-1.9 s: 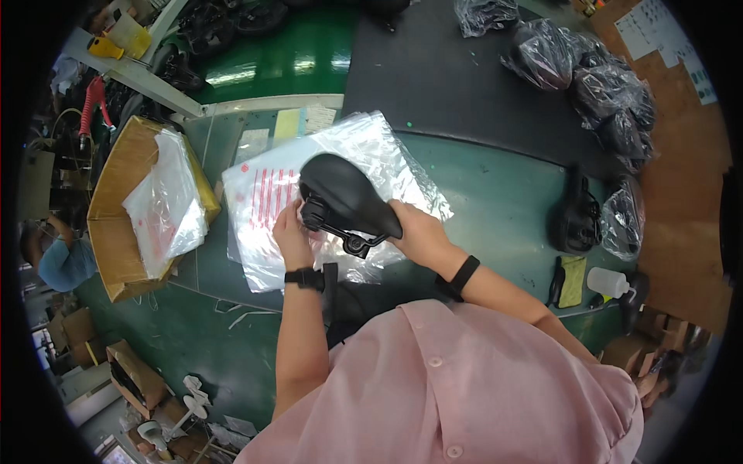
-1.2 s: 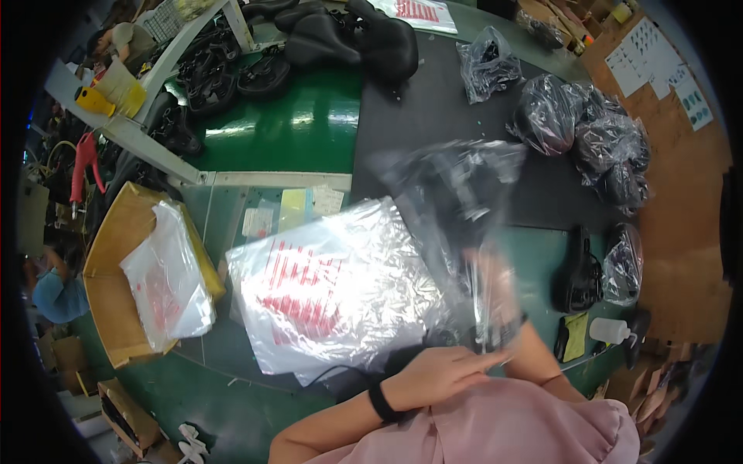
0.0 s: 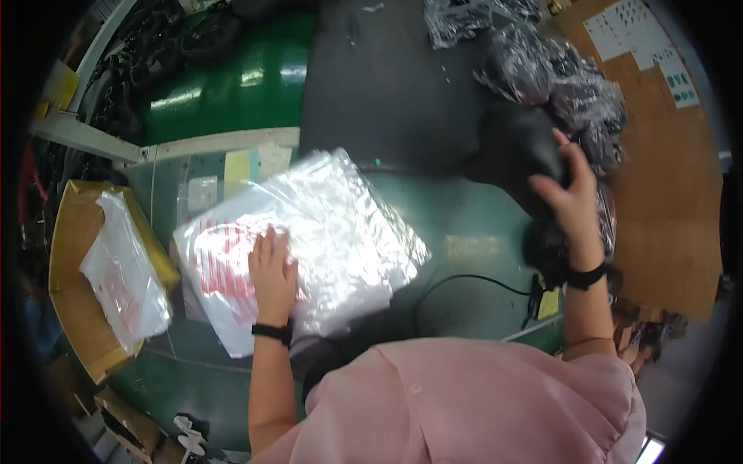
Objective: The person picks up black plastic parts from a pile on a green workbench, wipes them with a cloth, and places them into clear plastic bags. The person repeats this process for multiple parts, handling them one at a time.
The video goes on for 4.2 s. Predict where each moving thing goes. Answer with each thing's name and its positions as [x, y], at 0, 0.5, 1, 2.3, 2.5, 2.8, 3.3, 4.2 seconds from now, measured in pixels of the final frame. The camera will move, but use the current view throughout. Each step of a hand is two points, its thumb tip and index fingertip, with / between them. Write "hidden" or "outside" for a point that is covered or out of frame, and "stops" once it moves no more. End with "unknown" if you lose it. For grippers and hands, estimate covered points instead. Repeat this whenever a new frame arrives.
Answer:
black bicycle saddle: [520, 157] [458, 294] [442, 285] [359, 239] [326, 309] [343, 280] [512, 161] hidden
black bicycle saddle: hidden hidden hidden hidden [231, 47] [231, 47] [231, 47] [231, 108]
clear plastic bag: [296, 249] [296, 249] [293, 257] [293, 282] [295, 276] [336, 270] [501, 169] hidden
left hand: [298, 264]/[287, 236] [340, 301]/[318, 274] [318, 274]/[315, 284] [268, 296]/[276, 291] [251, 290]/[263, 277] [339, 345]/[340, 329] [336, 273]/[327, 242] [266, 245]/[253, 225]
right hand: [536, 179]/[552, 147] [479, 242]/[461, 229] [487, 292]/[470, 256] [395, 275]/[394, 227] [390, 295]/[365, 271] [386, 309]/[377, 275] [518, 177]/[510, 173] [305, 113]/[296, 108]

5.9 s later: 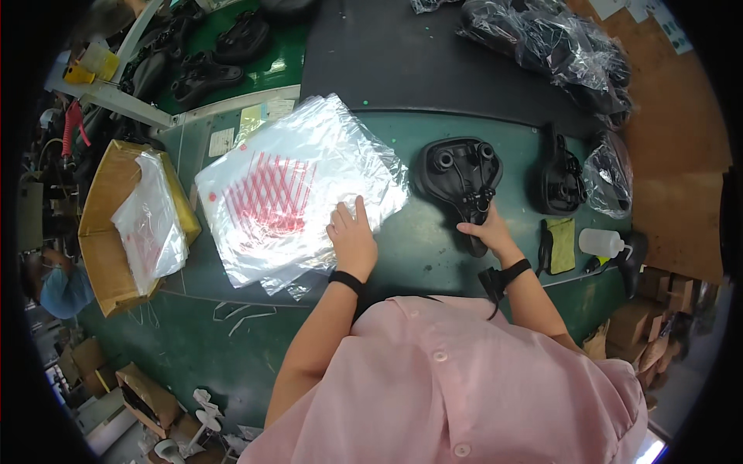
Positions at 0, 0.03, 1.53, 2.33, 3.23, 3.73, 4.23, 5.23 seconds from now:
black bicycle saddle: [462, 182] [461, 182] [319, 204] [518, 53] [548, 144] stops
black bicycle saddle: [204, 79] [204, 79] [204, 79] [204, 79] [219, 80] [269, 92] [462, 168] [310, 153]
clear plastic bag: [300, 191] [299, 192] [288, 200] [521, 62] [549, 143] stops
left hand: [357, 225]/[355, 202] [353, 222]/[353, 199] [272, 201]/[278, 191] [374, 243]/[367, 201] [308, 233]/[301, 216] [277, 231]/[267, 220] [328, 216]/[311, 192] [311, 203]/[306, 204]
right hand: [459, 225]/[479, 196] [460, 223]/[473, 200] [376, 214]/[360, 187] [498, 78]/[481, 74] [240, 91]/[246, 70] [334, 102]/[305, 133] [470, 228]/[492, 198] [326, 192]/[328, 174]

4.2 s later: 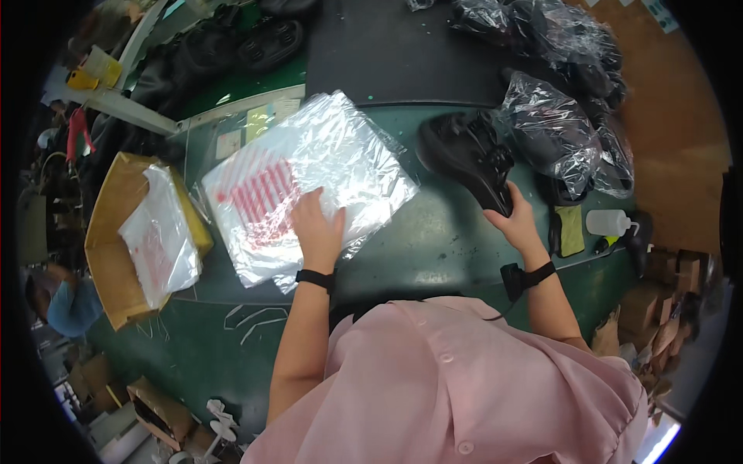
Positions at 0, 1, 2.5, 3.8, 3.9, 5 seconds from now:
black bicycle saddle: [469, 157] [311, 149] [523, 14] hidden hidden hidden
black bicycle saddle: [271, 44] [271, 44] [271, 44] [438, 116] [440, 123] [470, 170]
black bicycle saddle: hidden hidden [212, 63] [358, 245] [360, 247] [341, 68]
clear plastic bag: [304, 186] [291, 199] [534, 22] hidden hidden hidden
left hand: [340, 214]/[321, 192] [323, 202]/[318, 203] [243, 97]/[215, 85] [341, 245]/[322, 208] [346, 257]/[327, 219] [388, 228]/[368, 217]
right hand: [482, 216]/[500, 185] [338, 189]/[338, 172] [539, 48]/[520, 42] [481, 145]/[425, 166] [482, 149]/[425, 172] [467, 220]/[491, 189]

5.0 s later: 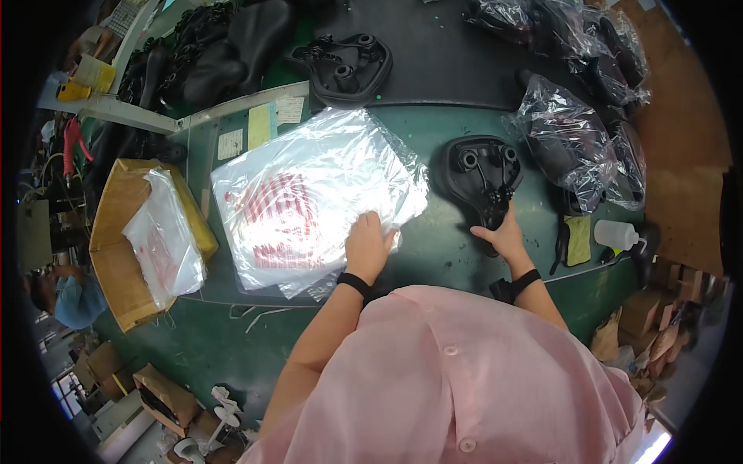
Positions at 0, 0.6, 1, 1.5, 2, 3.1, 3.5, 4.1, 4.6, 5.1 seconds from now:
black bicycle saddle: [482, 176] [367, 165] [380, 153] [340, 230] [396, 146] hidden hidden hidden hidden hidden
black bicycle saddle: [346, 66] [346, 66] [346, 66] [346, 66] [346, 66] [365, 94] [451, 201] [517, 162] [484, 169] [371, 142]
clear plastic bag: [316, 200] [310, 210] [311, 218] [316, 206] [410, 159] hidden hidden hidden hidden hidden
left hand: [395, 231]/[376, 219] [376, 220]/[364, 225] [270, 236]/[274, 229] [271, 206]/[283, 205] [490, 285]/[501, 263] [330, 215]/[305, 191] [421, 193]/[401, 139] [471, 230]/[449, 191] [359, 188]/[352, 200] [351, 200]/[346, 201]
right hand: [476, 227]/[502, 195] [390, 216]/[382, 202] [399, 203]/[405, 171] [398, 237]/[386, 212] [416, 194]/[433, 183] [427, 88]/[420, 36] [564, 226]/[510, 206] [508, 208]/[512, 191] [485, 215]/[492, 200] [399, 189]/[392, 180]

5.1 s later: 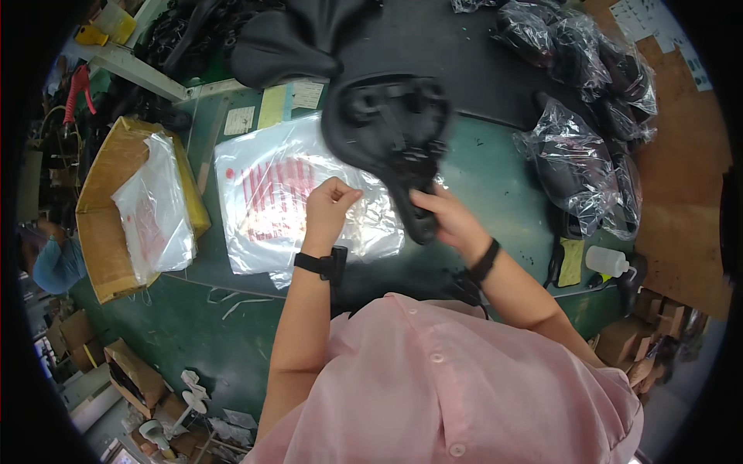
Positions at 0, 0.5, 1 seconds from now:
black bicycle saddle: [390, 139] [382, 124] [323, 203]
clear plastic bag: [308, 197] [308, 213] [296, 196]
left hand: [357, 195]/[353, 195] [253, 216]/[260, 217] [298, 226]/[303, 210]
right hand: [412, 190]/[404, 181] [390, 176]/[399, 147] [377, 227]/[365, 198]

